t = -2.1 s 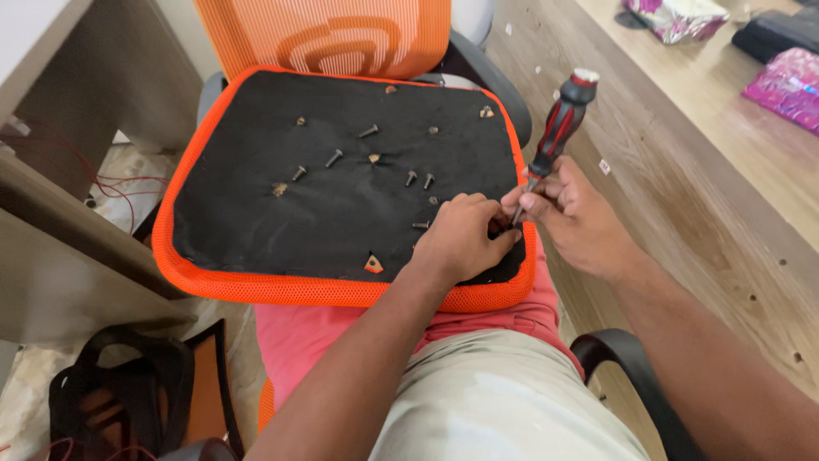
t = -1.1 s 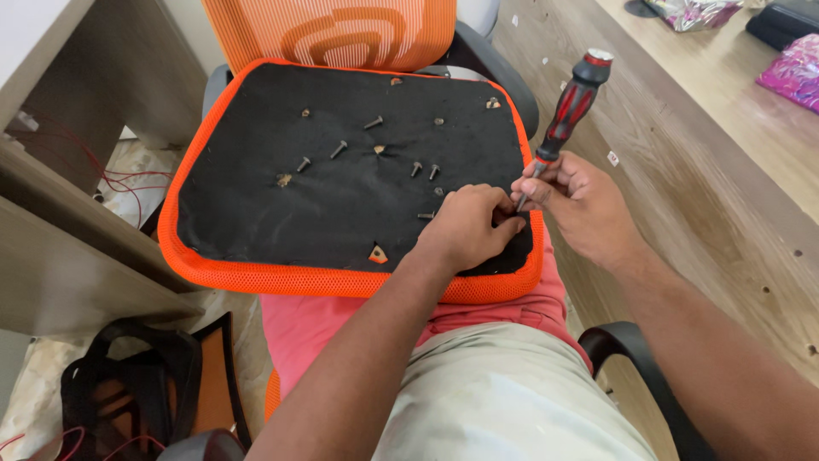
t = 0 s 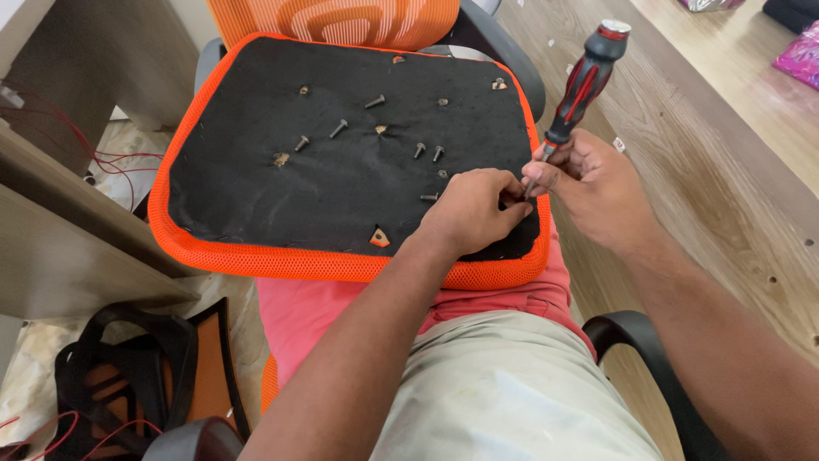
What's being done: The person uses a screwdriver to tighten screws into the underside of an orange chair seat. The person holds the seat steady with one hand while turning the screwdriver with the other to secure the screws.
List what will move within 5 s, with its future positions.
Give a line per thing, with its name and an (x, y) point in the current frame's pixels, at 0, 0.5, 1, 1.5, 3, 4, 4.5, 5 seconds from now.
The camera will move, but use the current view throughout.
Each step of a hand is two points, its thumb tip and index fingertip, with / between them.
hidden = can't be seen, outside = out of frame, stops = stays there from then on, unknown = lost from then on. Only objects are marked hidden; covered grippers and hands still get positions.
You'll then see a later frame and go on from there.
red and black screwdriver: (573, 105) (578, 102) (584, 101) (587, 103) (583, 103) (555, 97) stops
left hand: (529, 209)/(521, 200) (527, 211)/(517, 202) (527, 214)/(517, 206) (526, 210)/(518, 202) (542, 257)/(504, 166) stops
right hand: (535, 167)/(540, 161) (539, 173)/(534, 167) (543, 171)/(542, 164) (540, 169)/(543, 162) (531, 173)/(541, 162) (530, 172)/(521, 166) (531, 167)/(521, 160) (531, 169)/(524, 157)

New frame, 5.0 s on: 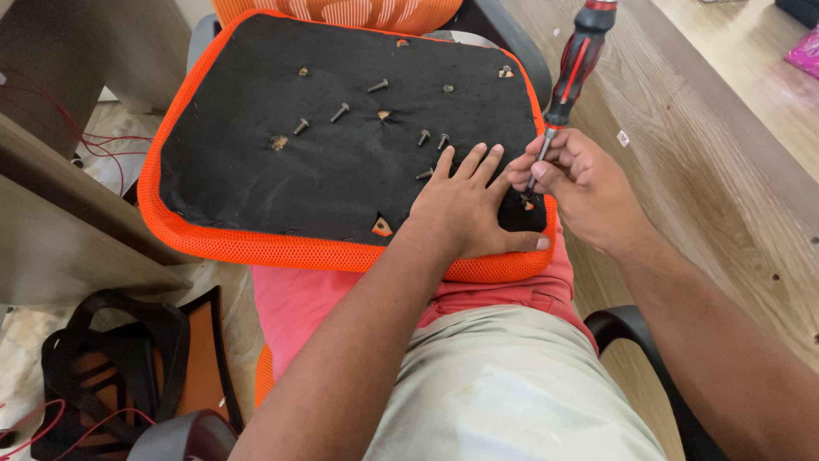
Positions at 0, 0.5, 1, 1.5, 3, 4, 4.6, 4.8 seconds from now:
red and black screwdriver: (569, 87) (574, 85) (571, 85) (519, 120) (589, 93) (576, 91) (592, 94) (590, 92)
right hand: (537, 165)/(530, 152) (543, 167)/(537, 146) (543, 168)/(534, 141) (533, 170)/(513, 163) (550, 167)/(537, 149) (538, 166)/(539, 152) stops

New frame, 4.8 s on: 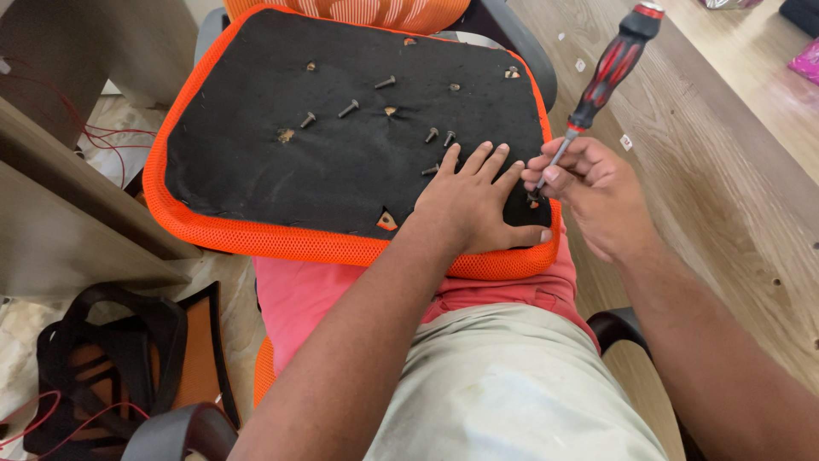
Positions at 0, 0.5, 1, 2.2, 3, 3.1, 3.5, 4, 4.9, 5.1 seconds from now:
red and black screwdriver: (598, 93) (589, 96) (579, 93) (594, 93) (578, 91) (579, 94) (591, 93) (599, 96) (596, 101) (566, 88)

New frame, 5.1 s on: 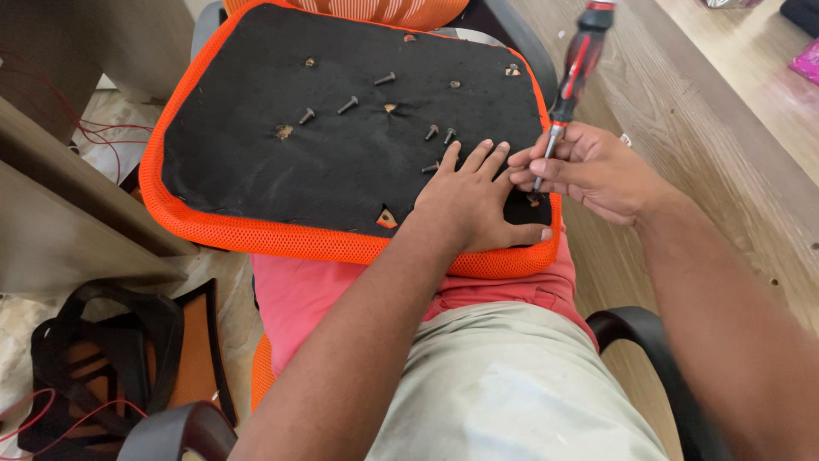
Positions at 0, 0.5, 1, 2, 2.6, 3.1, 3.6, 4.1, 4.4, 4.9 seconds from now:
red and black screwdriver: (569, 87) (555, 94) (552, 89) (593, 92) (587, 91) (580, 89) (585, 92) (583, 94) (580, 97) (595, 104)
left hand: (547, 242)/(518, 164) (545, 239)/(518, 162) (547, 240)/(517, 161) (541, 218)/(519, 164) (540, 219)/(517, 161) (539, 219)/(516, 163) stops
right hand: (540, 163)/(535, 153) (532, 162)/(530, 153) (529, 159)/(524, 152) (550, 157)/(547, 147) (548, 157)/(551, 148) (546, 159)/(552, 147) (546, 158)/(548, 148) stops

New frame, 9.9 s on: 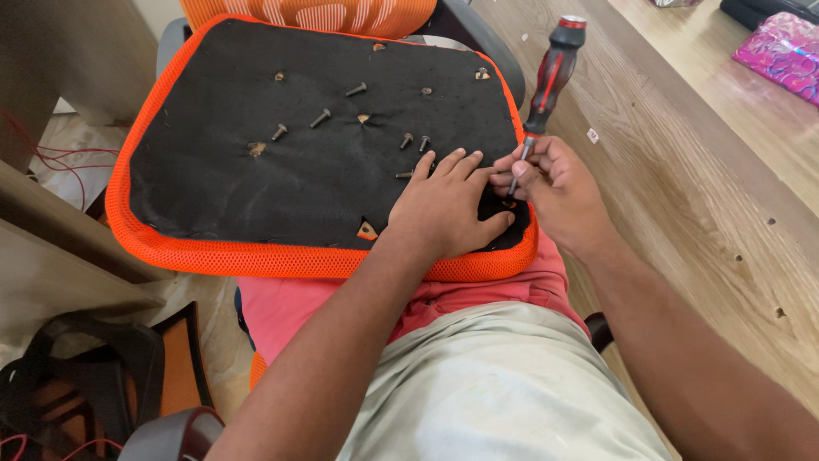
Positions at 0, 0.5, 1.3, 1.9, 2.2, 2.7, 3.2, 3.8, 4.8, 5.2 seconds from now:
red and black screwdriver: (544, 101) (536, 104) (534, 106) (534, 101) (545, 100) (558, 101) (563, 105) (547, 109) (547, 110) (561, 109)
left hand: (508, 221)/(487, 168) (510, 208)/(493, 169) (512, 202)/(503, 188) stops
right hand: (520, 162)/(516, 154) (516, 168)/(508, 157) (519, 135)/(501, 125) (522, 129)/(515, 123) (533, 120)/(524, 106) (534, 124)/(536, 111) (534, 75)/(546, 117) (526, 71)/(534, 90) (526, 95)/(514, 117) (531, 86)/(539, 120)

